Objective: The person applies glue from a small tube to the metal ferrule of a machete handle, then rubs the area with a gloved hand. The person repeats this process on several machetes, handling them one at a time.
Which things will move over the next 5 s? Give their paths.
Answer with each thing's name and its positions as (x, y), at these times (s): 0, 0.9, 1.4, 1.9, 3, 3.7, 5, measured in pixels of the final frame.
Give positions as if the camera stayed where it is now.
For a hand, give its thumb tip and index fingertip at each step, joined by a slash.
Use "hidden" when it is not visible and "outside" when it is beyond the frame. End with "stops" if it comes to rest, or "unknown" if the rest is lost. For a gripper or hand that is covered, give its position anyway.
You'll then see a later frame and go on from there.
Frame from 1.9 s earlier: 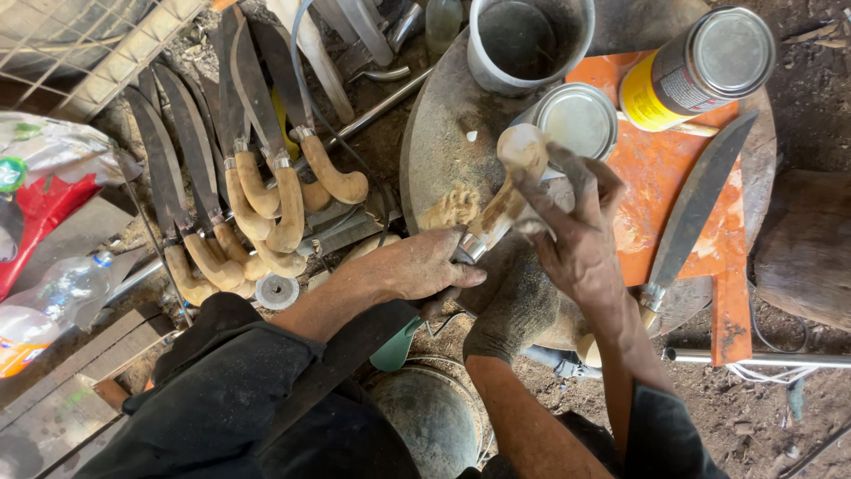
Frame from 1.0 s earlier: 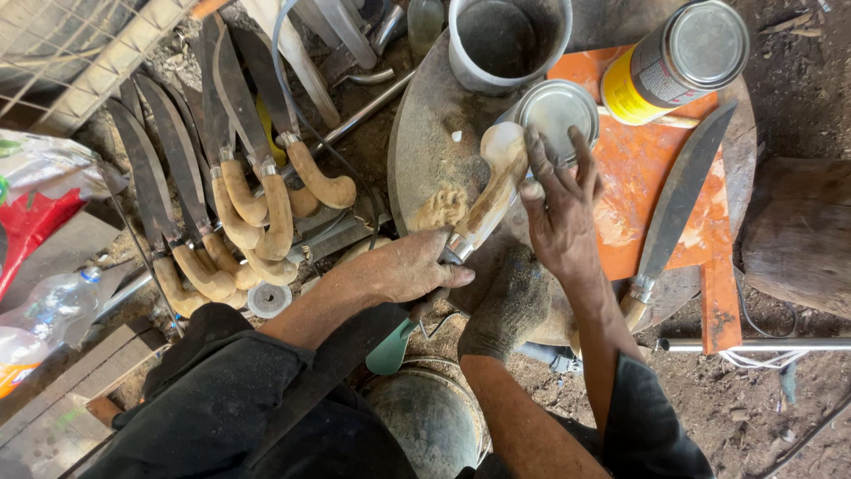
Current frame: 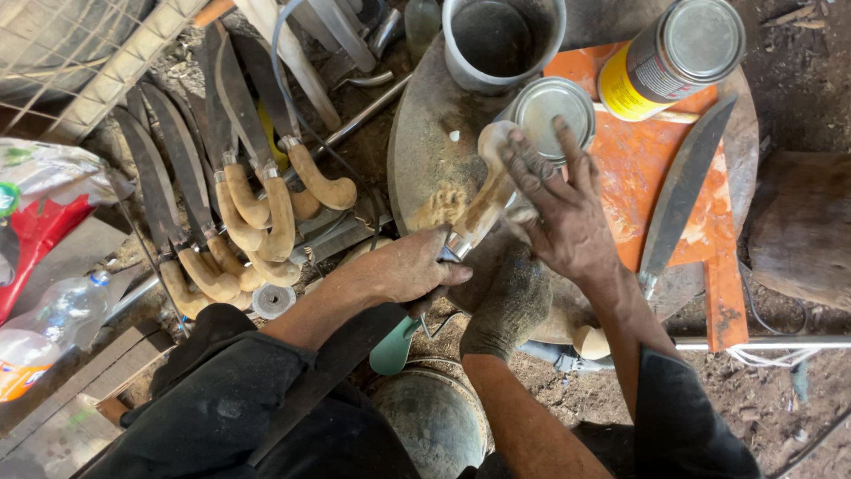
small white glue tube: hidden hidden hidden (568, 224) (554, 192) (556, 194) (549, 200)
left hand: (462, 273)/(450, 267) (465, 275)/(450, 262) (457, 268)/(445, 248) (459, 267)/(444, 242) (463, 269)/(447, 245) stops
right hand: (500, 217)/(505, 157) (489, 249)/(489, 198) (513, 223)/(500, 194) (556, 231)/(570, 223) (541, 185)/(558, 192) (540, 184)/(562, 195) (535, 193)/(546, 193)

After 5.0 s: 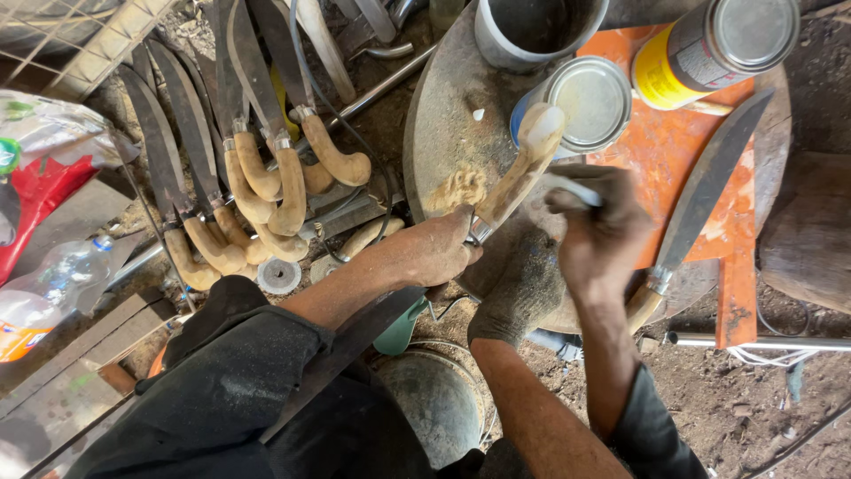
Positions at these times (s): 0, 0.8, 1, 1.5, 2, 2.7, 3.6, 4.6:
small white glue tube: (573, 190) (565, 199) (569, 199) (563, 211) (558, 220) (624, 187) (582, 152) (584, 142)
left hand: (480, 257)/(464, 236) (482, 254)/(463, 237) (478, 253)/(467, 237) (484, 255)/(466, 234) (481, 253)/(466, 251) (485, 269)/(463, 259) (486, 262)/(451, 272) (485, 266)/(451, 270)
right hand: (560, 183)/(571, 183) (556, 191)/(563, 204) (563, 190)/(568, 203) (551, 200)/(558, 205) (549, 213)/(558, 216) (625, 182)/(639, 189) (569, 143)/(583, 154) (575, 136)/(588, 145)

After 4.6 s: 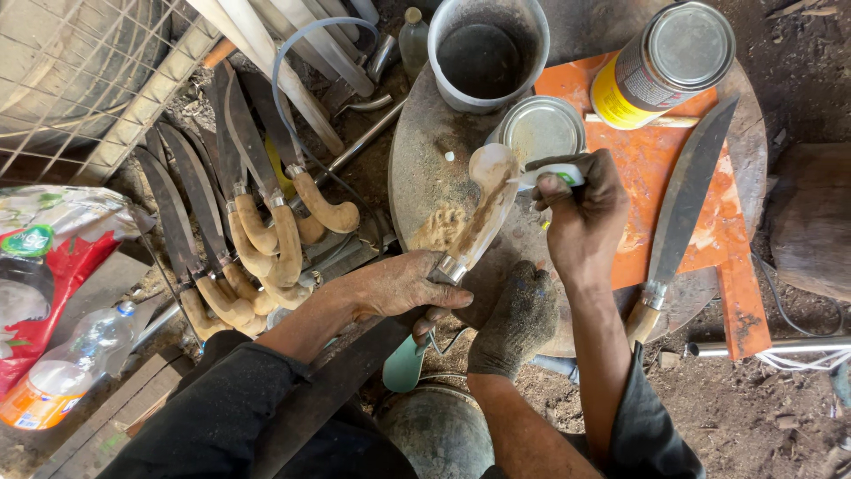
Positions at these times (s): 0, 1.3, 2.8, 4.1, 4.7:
small white glue tube: (555, 176) (555, 169) (579, 154) (584, 156) (660, 224)
left hand: (472, 301)/(441, 308) (471, 301)/(440, 311) (471, 302)/(441, 314) (473, 297)/(443, 309) (461, 289)/(466, 275)
right hand: (545, 171)/(559, 178) (546, 165)/(560, 168) (563, 148)/(579, 156) (577, 149)/(588, 160) (666, 229)/(669, 230)

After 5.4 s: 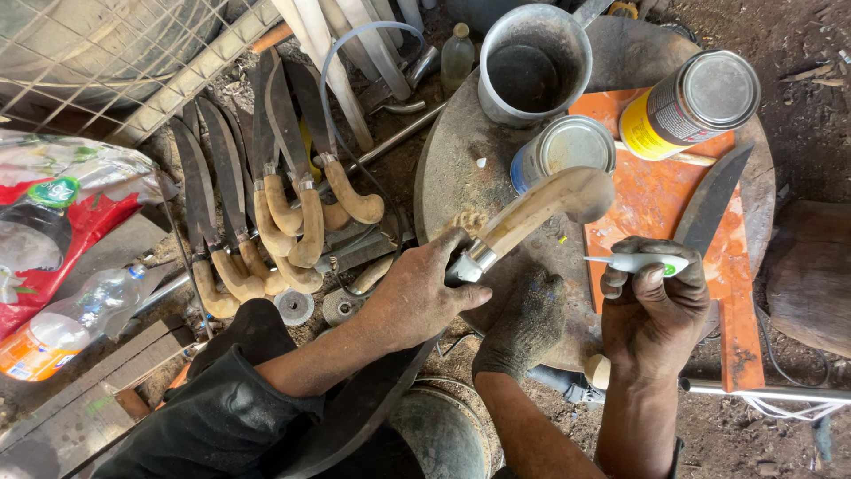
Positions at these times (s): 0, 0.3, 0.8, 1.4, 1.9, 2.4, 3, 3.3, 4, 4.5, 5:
machete with pale-tipped wooden handle: (406, 351) (409, 349) (417, 338) (414, 216) (392, 195) (398, 211) (429, 242) (444, 238) (448, 275) (434, 283) (428, 289)
small white glue tube: (645, 263) (643, 267) (647, 276) (664, 280) (669, 275) (676, 285) (698, 275) (689, 278) (657, 235) (677, 245) (637, 253)
left hand: (492, 297)/(476, 253) (483, 295)/(467, 245) (480, 300)/(476, 264) (486, 189)/(468, 169) (447, 209)/(468, 165) (456, 209)/(444, 170) (470, 232)/(460, 166) (505, 225)/(484, 133) (511, 269)/(493, 216) (490, 278)/(479, 219) (493, 278)/(471, 235)
right hand: (655, 270)/(648, 258) (655, 272)/(650, 259) (660, 283)/(656, 266) (685, 287)/(679, 269) (696, 281)/(679, 275) (699, 291)/(690, 285) (723, 282)/(715, 278) (722, 283)/(715, 280) (659, 242)/(657, 224) (684, 251)/(678, 235) (640, 260)/(635, 248)

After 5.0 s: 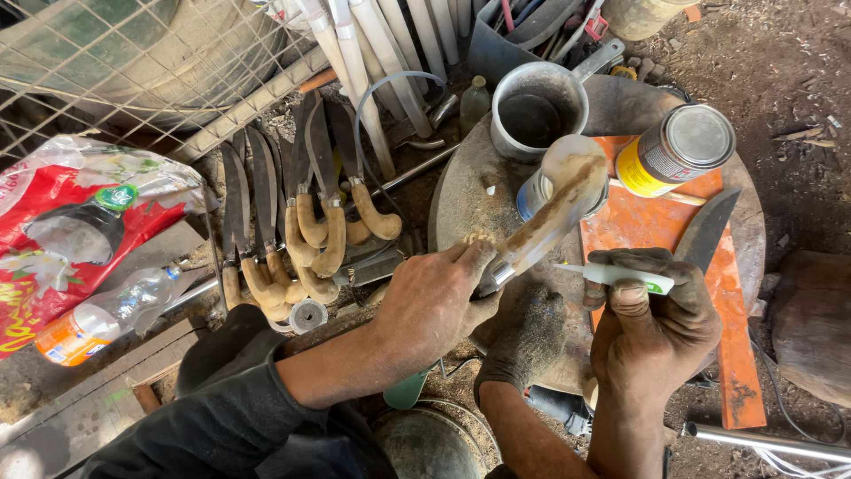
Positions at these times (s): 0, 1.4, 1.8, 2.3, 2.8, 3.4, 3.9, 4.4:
machete with pale-tipped wooden handle: (439, 309) (282, 298) (497, 226) (658, 274) (653, 272) (653, 252) stops
small white glue tube: (621, 277) (650, 277) (828, 371) outside outside (580, 280) (507, 258) (498, 274)
machete with curved wooden handle: (326, 180) (326, 180) (326, 180) (326, 180) (326, 180) (326, 180) (327, 173) (288, 161)
left hand: (497, 300)/(480, 261) (328, 295)/(343, 269) (522, 293)/(530, 290) (603, 306)/(604, 299) (617, 308)/(630, 312) (465, 319)/(476, 312) (348, 216)/(332, 207) (298, 165)/(316, 171)
right hand: (622, 282)/(620, 273) (663, 283)/(652, 283) (840, 390)/(841, 384) outside outside (594, 294)/(596, 276) (518, 263)/(515, 247) (509, 277)/(504, 262)

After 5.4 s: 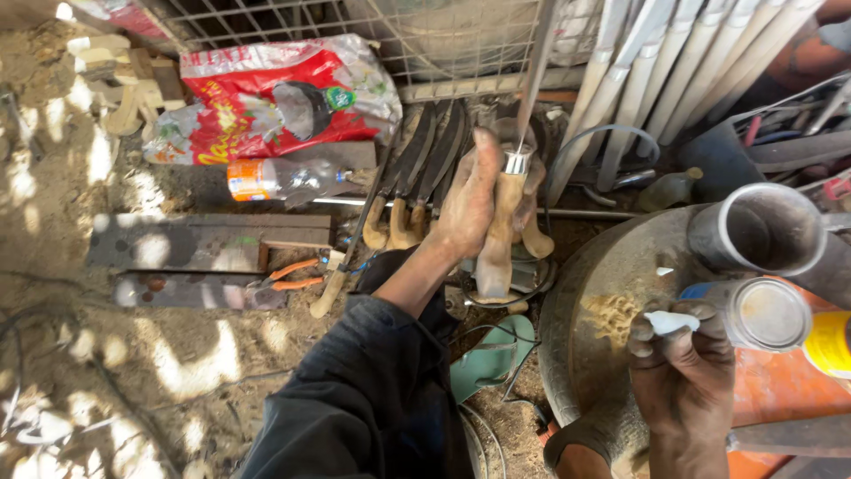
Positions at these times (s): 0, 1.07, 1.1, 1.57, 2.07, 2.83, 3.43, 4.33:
small white glue tube: (672, 322) (649, 353) (652, 355) (798, 399) outside (805, 438) (748, 395) (735, 415)
machete with curved wooden handle: (521, 133) (483, 128) (487, 129) (627, 169) outside (850, 420) stops
machete with curved wooden handle: (537, 166) (537, 166) (537, 166) (537, 166) (537, 166) (537, 166) (553, 169) (634, 195)
left hand: (475, 140)/(529, 151) (497, 130)/(515, 152) (497, 129)/(516, 152) (579, 164)/(634, 234) (771, 435)/(785, 434) (659, 351)/(664, 339) (558, 205)/(543, 182) (599, 228)/(635, 245)
right hand: (684, 333)/(693, 324) (657, 362)/(664, 349) (659, 361)/(665, 349) (812, 419)/(818, 400) outside (819, 461)/(819, 437) (760, 410)/(767, 392) (749, 428)/(752, 409)

